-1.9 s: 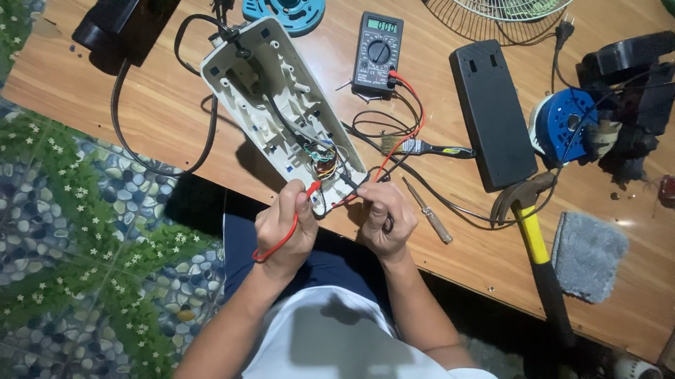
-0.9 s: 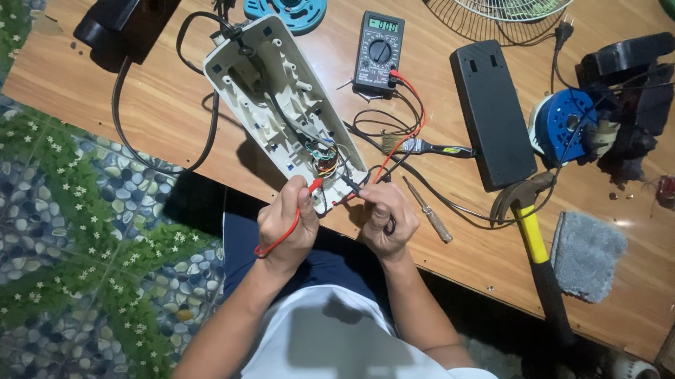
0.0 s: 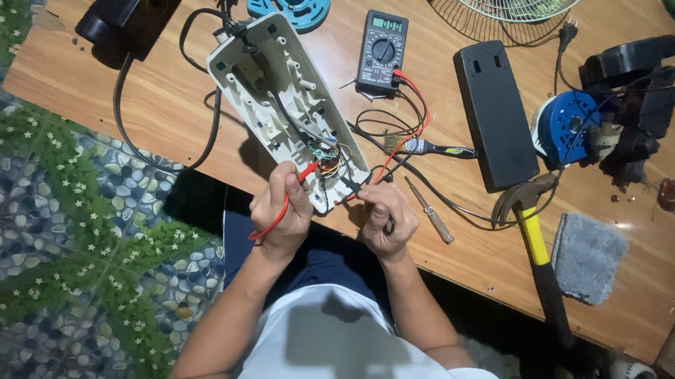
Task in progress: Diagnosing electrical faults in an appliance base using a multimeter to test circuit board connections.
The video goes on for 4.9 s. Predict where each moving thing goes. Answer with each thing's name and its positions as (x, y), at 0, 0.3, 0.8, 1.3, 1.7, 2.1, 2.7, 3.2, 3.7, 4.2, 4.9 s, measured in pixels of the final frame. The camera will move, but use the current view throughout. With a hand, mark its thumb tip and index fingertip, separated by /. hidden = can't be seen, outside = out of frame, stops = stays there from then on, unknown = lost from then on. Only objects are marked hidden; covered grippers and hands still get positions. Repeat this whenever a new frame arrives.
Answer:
red multimeter probe: (306, 173) (305, 173) (304, 182) (323, 210) (368, 220) (365, 211) (353, 215) (357, 195) (303, 175) stops
black multimeter probe: (354, 187) (354, 187) (355, 188) (391, 182) (369, 202) (374, 208) (371, 199) (389, 169) (362, 179) (360, 186) (357, 188)
left hand: (290, 173)/(303, 173) (287, 176)/(302, 175) (286, 179)/(300, 181) (297, 207)/(316, 206) (352, 209)/(369, 214) (360, 200)/(375, 200) (369, 201)/(376, 191) (337, 193)/(355, 194) (282, 188)/(301, 180) (281, 188)/(299, 182) (277, 187)/(295, 182)
right hand: (381, 203)/(357, 193) (382, 202)/(358, 192) (383, 201)/(358, 191) (411, 191)/(401, 184) (383, 216)/(387, 216) (379, 211)/(375, 205) (377, 204)/(372, 198) (401, 179)/(400, 175) (372, 187)/(373, 181) (376, 192)/(367, 185) (371, 196)/(364, 189)

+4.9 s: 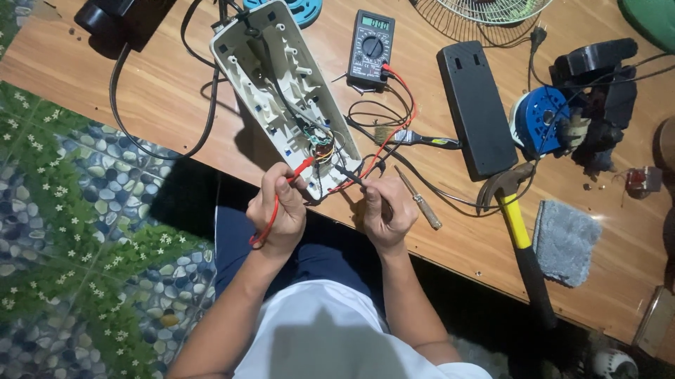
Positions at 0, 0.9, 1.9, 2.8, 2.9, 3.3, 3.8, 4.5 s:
left hand: (280, 176)/(297, 172) (292, 171)/(304, 165) stops

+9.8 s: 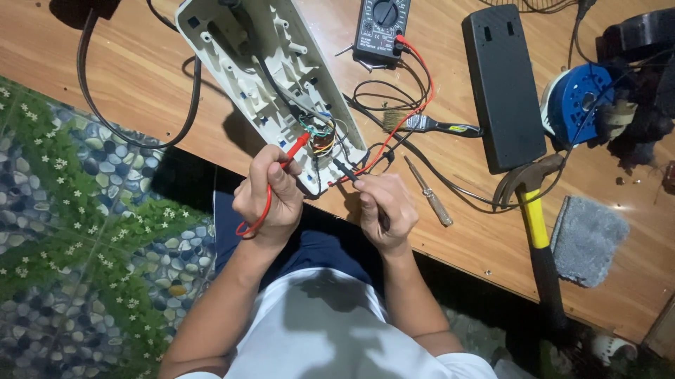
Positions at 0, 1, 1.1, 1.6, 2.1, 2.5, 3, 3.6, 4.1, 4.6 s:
red multimeter probe: (296, 146) (296, 147) (297, 146) (304, 141) (308, 139) (296, 144) stops
left hand: (275, 162)/(292, 157) (273, 163)/(291, 158) (275, 166)/(292, 158) (292, 177)/(306, 123) (301, 159)/(307, 147) (289, 170)/(299, 158) (292, 169)/(301, 159) stops

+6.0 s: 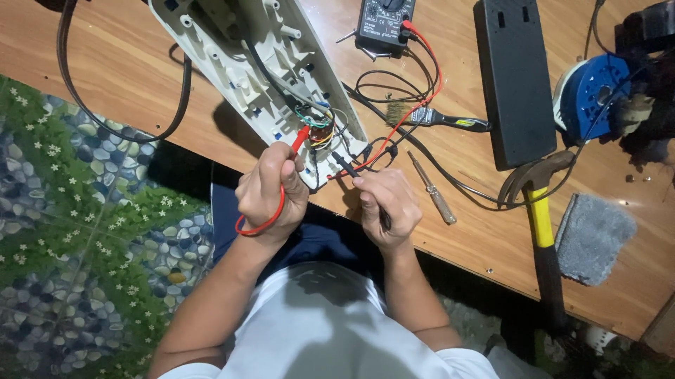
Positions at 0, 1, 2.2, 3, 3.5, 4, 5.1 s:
red multimeter probe: (298, 139) (296, 140) (296, 138) (296, 137) (294, 133) (293, 130) (293, 121)
left hand: (292, 166)/(300, 154) (290, 168)/(298, 156) (286, 165)/(297, 155) (285, 159)/(297, 150) (282, 156)/(294, 149) (280, 147)/(295, 144) (280, 132)/(283, 127)
right hand: (361, 196)/(351, 179) (361, 196)/(350, 179) (364, 197)/(353, 180) (361, 198)/(350, 179) (363, 196)/(353, 179) (365, 190)/(353, 174) (360, 181)/(359, 171)

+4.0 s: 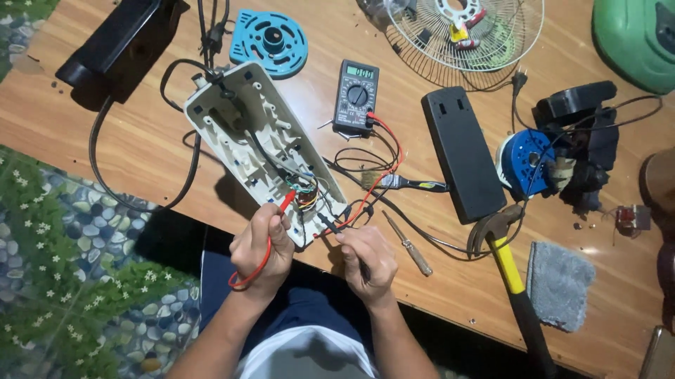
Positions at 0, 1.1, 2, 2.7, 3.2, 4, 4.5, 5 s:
left hand: (277, 215)/(287, 213) (276, 204)/(277, 200) (277, 205)/(278, 200) (276, 208)/(287, 207) (273, 202)/(276, 199) stops

